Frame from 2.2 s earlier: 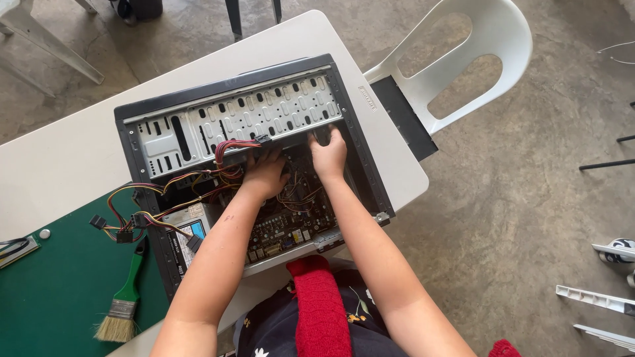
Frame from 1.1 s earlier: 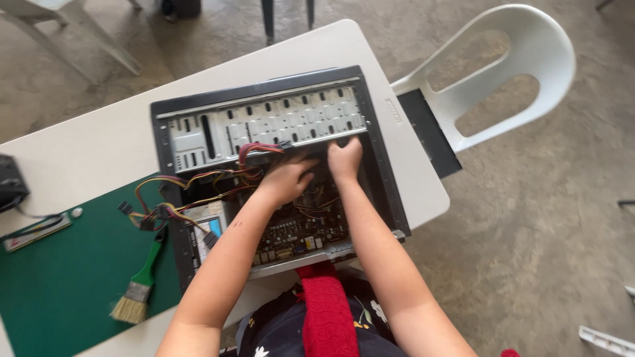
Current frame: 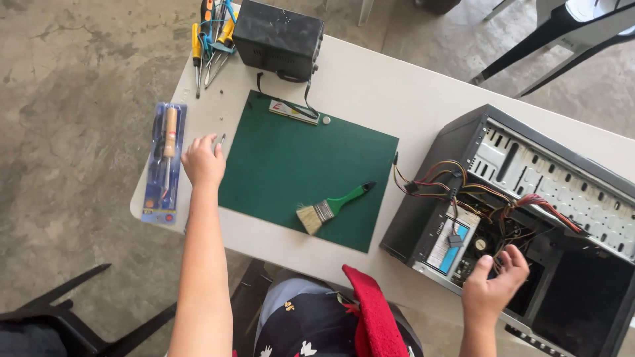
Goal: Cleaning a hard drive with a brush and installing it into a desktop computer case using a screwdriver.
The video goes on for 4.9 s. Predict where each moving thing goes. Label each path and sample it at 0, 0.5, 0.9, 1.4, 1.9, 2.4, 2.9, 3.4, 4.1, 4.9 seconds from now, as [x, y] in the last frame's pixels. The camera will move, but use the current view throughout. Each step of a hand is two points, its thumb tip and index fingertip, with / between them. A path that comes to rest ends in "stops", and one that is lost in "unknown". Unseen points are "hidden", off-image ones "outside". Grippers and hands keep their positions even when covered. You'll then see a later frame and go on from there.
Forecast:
long screwdriver with clear dark handle: [214, 167] [214, 167] [209, 200] [408, 226] outside outside outside outside outside outside
small metal screw: hidden hidden hidden hidden hidden [626, 311] [618, 313] [605, 298] outside outside
black hard drive: [568, 241] [568, 241] hidden hidden hidden hidden hidden hidden hidden [592, 251]
left hand: [218, 147]/[217, 135] [219, 126]/[216, 126] [223, 180]/[221, 179] [387, 217]/[385, 216] [622, 326]/outside [619, 305]/outside [611, 307]/[621, 314] [598, 294]/[614, 304] outside [573, 257]/[545, 234]
right hand: [492, 260]/[512, 250] [464, 248]/[486, 240] [465, 251]/[485, 243] [435, 306]/[408, 266] outside outside outside outside outside outside

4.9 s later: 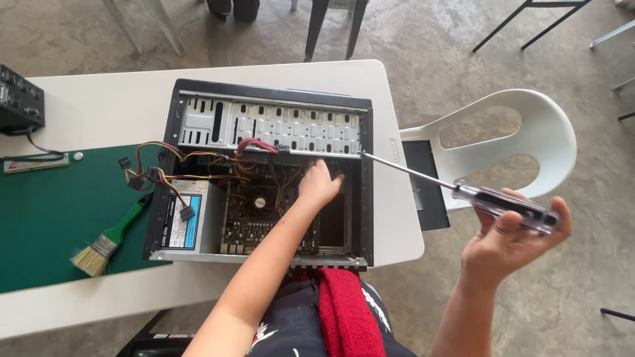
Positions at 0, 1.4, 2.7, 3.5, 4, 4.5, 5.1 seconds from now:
long screwdriver with clear dark handle: [458, 188] [400, 142] [392, 144] [387, 140] [388, 141] [378, 137] [373, 136]
small metal screw: [363, 153] [342, 150] [341, 152] stops
left hand: [343, 176]/[322, 167] [342, 171]/[335, 158] stops
right hand: [515, 211]/[554, 205] [419, 143]/[456, 114] [410, 145]/[444, 114] [403, 137]/[435, 106] [406, 140]/[438, 111] [389, 141]/[411, 105] [377, 138]/[401, 109]

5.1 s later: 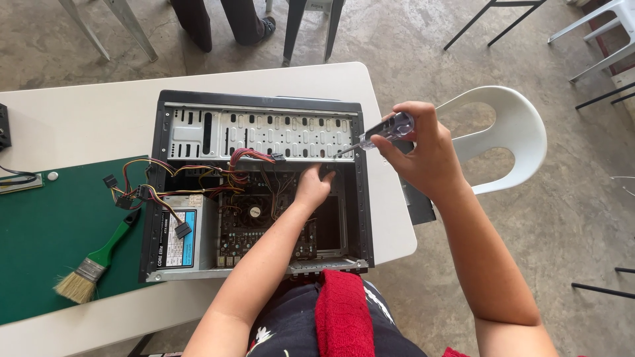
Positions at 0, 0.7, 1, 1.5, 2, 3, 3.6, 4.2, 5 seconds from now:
long screwdriver with clear dark handle: [371, 139] [355, 132] [361, 130] [366, 130] [367, 130] [366, 129] [368, 127] [367, 121] [358, 117]
left hand: [334, 173]/[326, 160] [335, 174]/[324, 159] [335, 173]/[321, 159] [333, 174]/[314, 157] [336, 174]/[315, 154] [332, 172]/[318, 159] stops
right hand: [375, 141]/[398, 111] [375, 134]/[372, 103] [366, 123]/[379, 86] [393, 123]/[386, 101] [371, 120]/[406, 103] [381, 116]/[395, 104] [393, 135]/[383, 95] [382, 122]/[380, 76] [367, 133]/[364, 62]

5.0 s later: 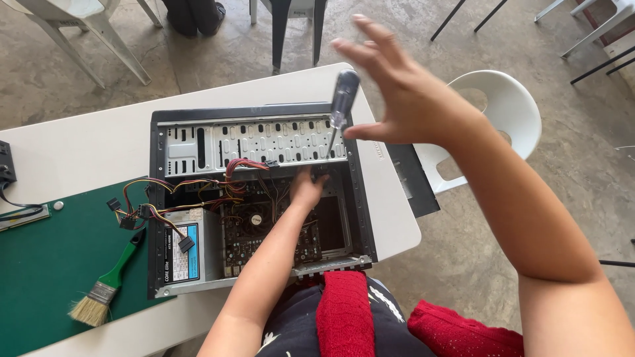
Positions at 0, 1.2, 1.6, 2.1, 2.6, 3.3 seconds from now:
long screwdriver with clear dark handle: [338, 117] [342, 125] [345, 120] [358, 110] [348, 175] [370, 215]
left hand: [329, 174]/[313, 163] [332, 132]/[333, 113] [327, 173]/[322, 149] [324, 177]/[322, 155] [316, 182]/[313, 161] [320, 236]/[323, 213]
right hand: [350, 132]/[337, 64] [343, 103]/[362, 89] [332, 92]/[338, 82] [348, 87]/[353, 90] [328, 189]/[326, 171] [449, 201]/[427, 198]

